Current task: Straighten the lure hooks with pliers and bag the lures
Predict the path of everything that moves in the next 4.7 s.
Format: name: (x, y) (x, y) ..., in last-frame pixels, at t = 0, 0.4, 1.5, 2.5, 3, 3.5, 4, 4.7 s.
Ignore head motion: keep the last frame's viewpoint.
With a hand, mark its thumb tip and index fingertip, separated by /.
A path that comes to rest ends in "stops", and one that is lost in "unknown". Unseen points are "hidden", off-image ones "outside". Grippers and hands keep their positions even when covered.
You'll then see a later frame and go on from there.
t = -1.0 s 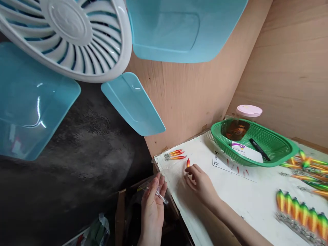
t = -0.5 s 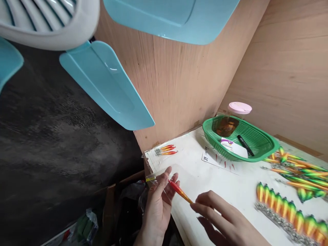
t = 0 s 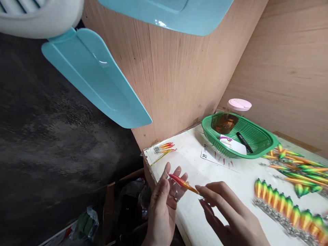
clear plastic bag with yellow header: (172, 176) (166, 180) (141, 195) (161, 187) (163, 190) (158, 197) (161, 196) (160, 188)
red-orange fishing lure: (184, 184) (177, 185) (139, 194) (158, 190) (161, 194) (146, 196) (151, 193) (154, 191)
red-orange fishing lure: (168, 150) (168, 150) hidden (172, 193) (164, 186) (150, 191) (155, 190) (158, 188)
red-orange fishing lure: (166, 147) (166, 147) (166, 147) (166, 147) (166, 147) hidden hidden (180, 200)
left hand: (167, 180)/(168, 168) (171, 179)/(176, 169) (135, 186)/(137, 176) (154, 177)/(161, 172) (156, 181)/(163, 176) (147, 187)/(149, 179) (153, 183)/(154, 176) (155, 180)/(157, 173)
right hand: (207, 200)/(195, 190) (208, 212)/(192, 199) (167, 160)/(167, 155) (183, 211)/(176, 205) (181, 196)/(180, 198) (154, 151)/(156, 146) (158, 153)/(160, 148) (191, 222)/(197, 227)

